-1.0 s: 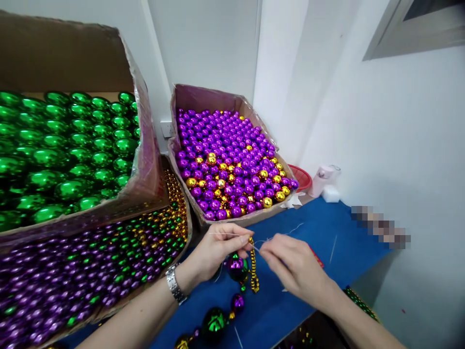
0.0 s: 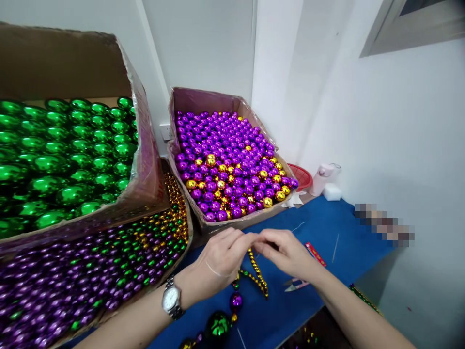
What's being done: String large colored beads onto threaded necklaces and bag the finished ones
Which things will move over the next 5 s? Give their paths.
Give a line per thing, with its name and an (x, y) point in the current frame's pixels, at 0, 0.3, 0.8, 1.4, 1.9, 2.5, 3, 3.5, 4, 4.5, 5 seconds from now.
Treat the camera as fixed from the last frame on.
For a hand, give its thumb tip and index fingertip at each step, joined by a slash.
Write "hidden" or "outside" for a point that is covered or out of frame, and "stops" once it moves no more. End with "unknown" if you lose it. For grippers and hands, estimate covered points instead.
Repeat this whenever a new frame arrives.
green, purple and gold bead necklace: (236, 299) (234, 298) (233, 300) (235, 298) (235, 297) (234, 302) (230, 301) (182, 276) (194, 302) (202, 315) (204, 301)
left hand: (245, 249)/(261, 239) (250, 246)/(252, 236) (243, 257)/(262, 244) (222, 247)/(221, 260) (220, 236)/(222, 250) (220, 247)/(218, 266) (234, 222)/(233, 237) (192, 122)/(182, 157) (198, 202)/(192, 222) (232, 234)/(230, 247) (227, 218)/(224, 231)
right hand: (257, 247)/(254, 253) (259, 276)/(255, 276) (245, 263)/(239, 274) (254, 253)/(253, 264) (274, 239)/(274, 256) (265, 239)/(271, 255) (252, 239)/(258, 247) (239, 159)/(263, 168) (233, 215)/(247, 217) (243, 238)/(255, 239) (247, 242)/(251, 215)

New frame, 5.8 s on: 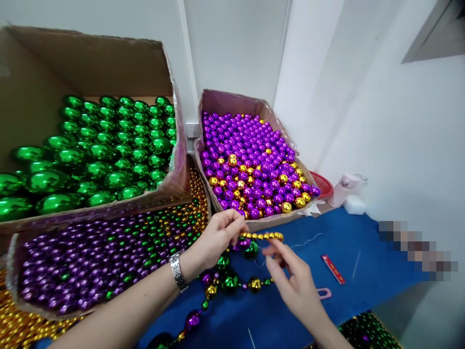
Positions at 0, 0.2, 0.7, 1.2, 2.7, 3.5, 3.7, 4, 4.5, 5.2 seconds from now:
green, purple and gold bead necklace: (230, 281) (231, 284) (248, 286) (240, 283) (234, 281) (240, 280) (241, 282) (242, 280) (240, 279) (237, 286)
left hand: (250, 221)/(247, 232) (258, 234)/(257, 247) (244, 265)/(244, 277) (230, 262)/(234, 265) (227, 264)/(229, 277) (218, 256)/(214, 272) (221, 262)/(218, 278) (230, 258)/(237, 263) (229, 261)/(234, 271) (232, 262)/(234, 270)
right hand: (270, 260)/(264, 247) (279, 264)/(271, 263) (260, 256)/(255, 258) (248, 261)/(245, 265) (247, 264)/(245, 267) (263, 256)/(270, 270) (263, 260)/(264, 275) (257, 261)/(253, 262) (243, 260)/(234, 253) (236, 268)/(235, 274)

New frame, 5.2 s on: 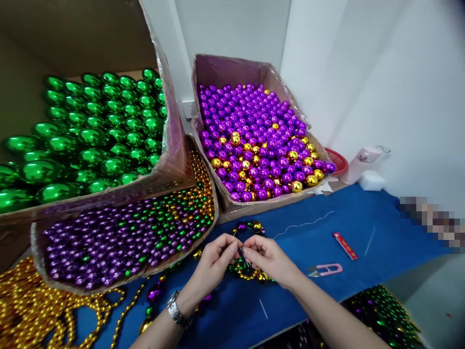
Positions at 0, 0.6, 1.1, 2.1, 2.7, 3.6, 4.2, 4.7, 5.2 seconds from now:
green, purple and gold bead necklace: (246, 266) (245, 266) (241, 266) (247, 259) (248, 261) (265, 254) (262, 253) (258, 261) (257, 262)
pink thread snips: (326, 270) (326, 270) (326, 270) (326, 270) (326, 270) (326, 270) (323, 265) (273, 241) (260, 233)
left hand: (239, 244)/(242, 251) (238, 244)/(241, 250) (240, 246)/(241, 254) (226, 238)/(224, 249) (230, 250)/(226, 265) (260, 244)/(259, 234) (256, 240)/(256, 230) (257, 250)/(258, 233) (257, 253)/(260, 233)
right hand: (244, 249)/(243, 253) (244, 250)/(244, 250) (239, 250)/(232, 253) (274, 231)/(273, 238) (263, 247)/(269, 257) (265, 206)/(259, 217) (326, 275)/(323, 266) (281, 250)/(274, 253) (266, 247)/(258, 248)

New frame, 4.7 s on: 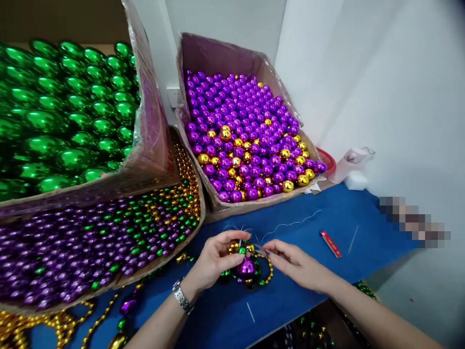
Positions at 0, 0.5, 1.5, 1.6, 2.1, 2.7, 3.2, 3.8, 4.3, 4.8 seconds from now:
green, purple and gold bead necklace: (246, 269) (244, 270) (247, 262) (247, 263) (249, 267) (247, 275) (248, 276) (253, 274) (252, 282) (259, 273)
pink thread snips: (263, 251) (252, 250) (295, 258) (310, 262) stops
red lighter: (331, 244) (331, 244) (331, 244) (324, 232) (289, 240) (263, 245) (259, 247) (274, 251) (266, 266) (294, 246)
long white thread: (287, 224) (287, 224) (286, 222) (286, 222) (285, 224) (294, 223) (295, 223) (290, 227) (293, 231) (299, 230)
left hand: (245, 257)/(247, 237) (245, 260)/(248, 238) (243, 251)/(245, 221) (244, 252)/(247, 222) (249, 259)/(251, 226) (251, 268)/(253, 232) (252, 269)/(254, 234) (260, 253)/(262, 227) (260, 256)/(257, 251) (267, 239)/(265, 228)
right hand: (270, 255)/(263, 257) (255, 252)/(246, 253) (299, 258)/(296, 247) (314, 243)/(311, 236) (289, 243)/(283, 240) (254, 244)/(260, 250) (251, 248)/(255, 247) (262, 260)/(265, 250) (271, 266)/(263, 256) (286, 252)/(284, 239)

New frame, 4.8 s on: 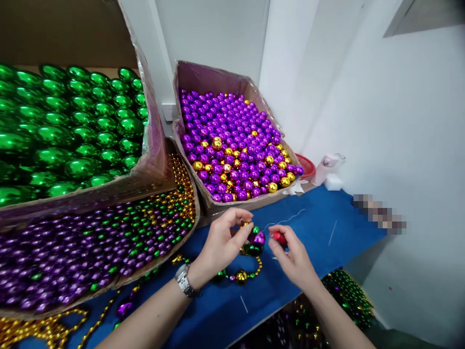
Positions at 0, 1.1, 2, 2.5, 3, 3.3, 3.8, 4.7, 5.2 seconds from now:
green, purple and gold bead necklace: (247, 254) (184, 255) hidden hidden hidden hidden hidden hidden hidden
red lighter: (279, 238) (282, 262) stops
long white thread: (280, 221) (266, 258) hidden hidden (297, 237) (267, 240) (247, 240) (237, 250) (241, 247)
right hand: (271, 242)/(269, 231) (213, 285)/(192, 243) unknown

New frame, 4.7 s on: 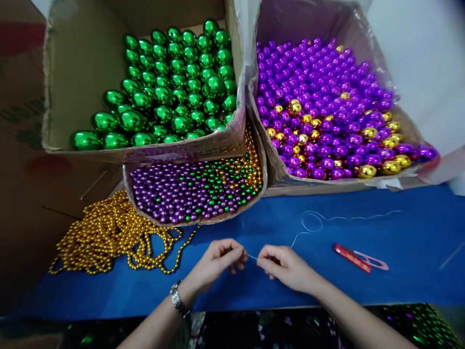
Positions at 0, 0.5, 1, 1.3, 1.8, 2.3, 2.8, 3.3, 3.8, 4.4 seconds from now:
long white thread: (309, 225) (311, 224) (313, 223) (313, 222) (311, 222) (312, 224) (308, 223) (302, 227) (302, 228) (298, 233)
small gold bead strand: (179, 254) (186, 245) (194, 264) (196, 263) (191, 265) (166, 273) (161, 274) (157, 280) (153, 281) (149, 289)
left hand: (244, 249)/(246, 259) (240, 222)/(246, 218) (269, 233)/(271, 236) (267, 234)/(271, 237) (265, 239)/(267, 245) (264, 258)/(264, 266) (260, 250)/(260, 260) (249, 242)/(248, 247) (250, 247)/(247, 257) (252, 252)/(250, 263)
right hand: (259, 259)/(261, 268) (272, 245)/(271, 252) (278, 244)/(273, 248) (275, 244)/(271, 250) (267, 248)/(264, 251) (264, 260)/(250, 245) (261, 245)/(257, 248) (256, 246)/(251, 250) (254, 256)/(248, 258) (256, 260)/(254, 265)

